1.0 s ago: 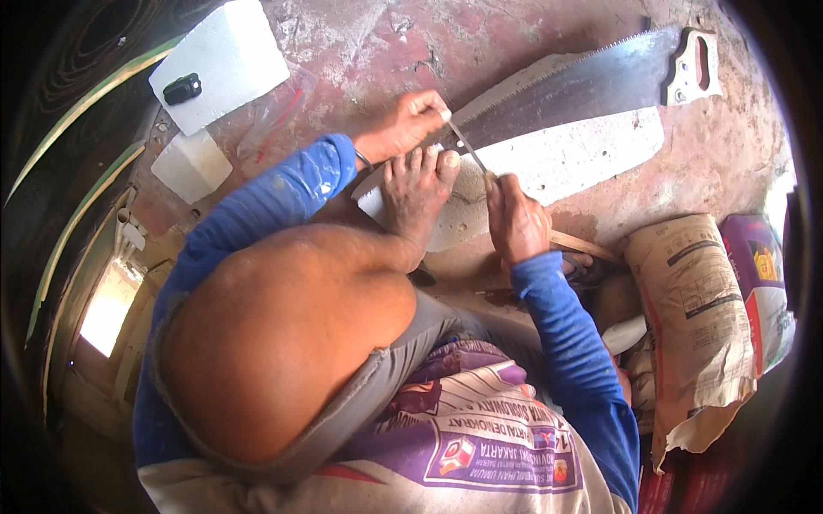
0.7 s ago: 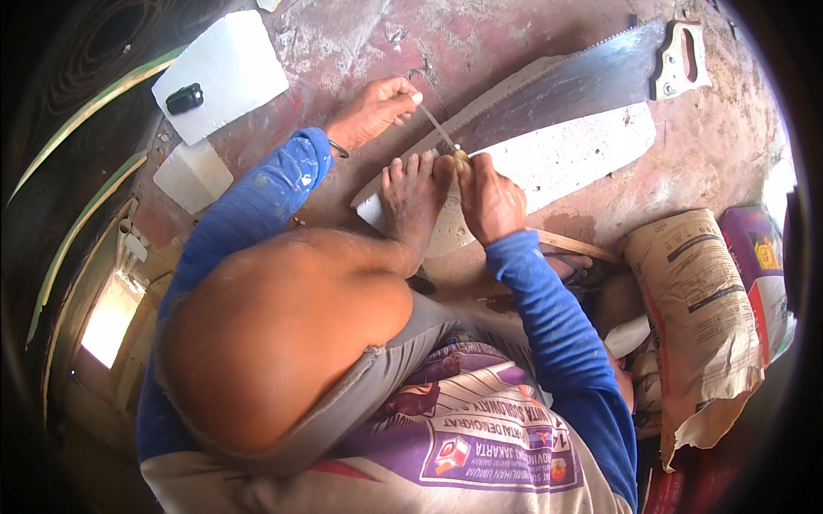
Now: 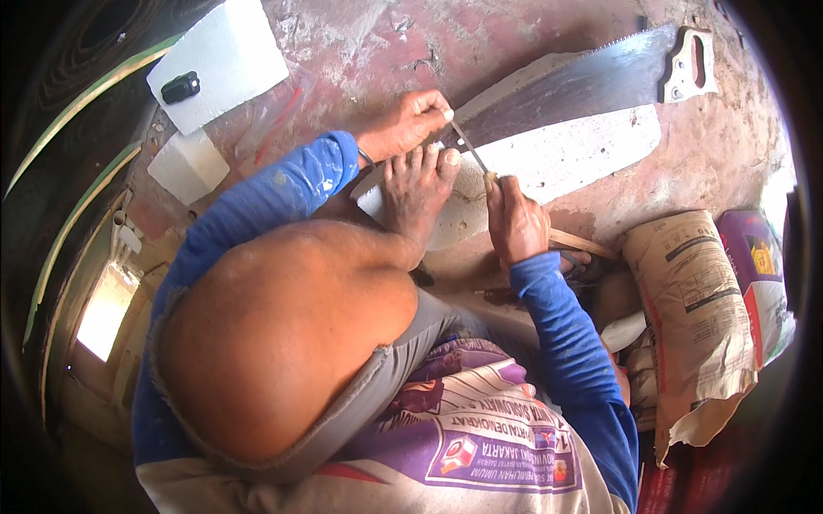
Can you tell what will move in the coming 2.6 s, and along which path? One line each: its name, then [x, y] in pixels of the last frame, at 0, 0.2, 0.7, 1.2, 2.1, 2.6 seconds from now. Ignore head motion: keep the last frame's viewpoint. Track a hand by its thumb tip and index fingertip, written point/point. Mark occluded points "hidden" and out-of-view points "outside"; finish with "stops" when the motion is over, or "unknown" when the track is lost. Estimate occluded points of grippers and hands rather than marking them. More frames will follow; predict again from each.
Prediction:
thin metal file with yellowish handle: [476, 157] [455, 127] [476, 155] [476, 140] [483, 112] [510, 128]
left hand: [449, 115]/[447, 121] [430, 90]/[428, 96] [450, 114]/[446, 121] [449, 98]/[445, 104] [429, 87]/[425, 86] outside/[400, 459]
right hand: [490, 185]/[501, 188] [472, 157]/[485, 162] [489, 182]/[503, 190] [491, 170]/[503, 178] [498, 142]/[506, 155] [524, 160]/[529, 171]

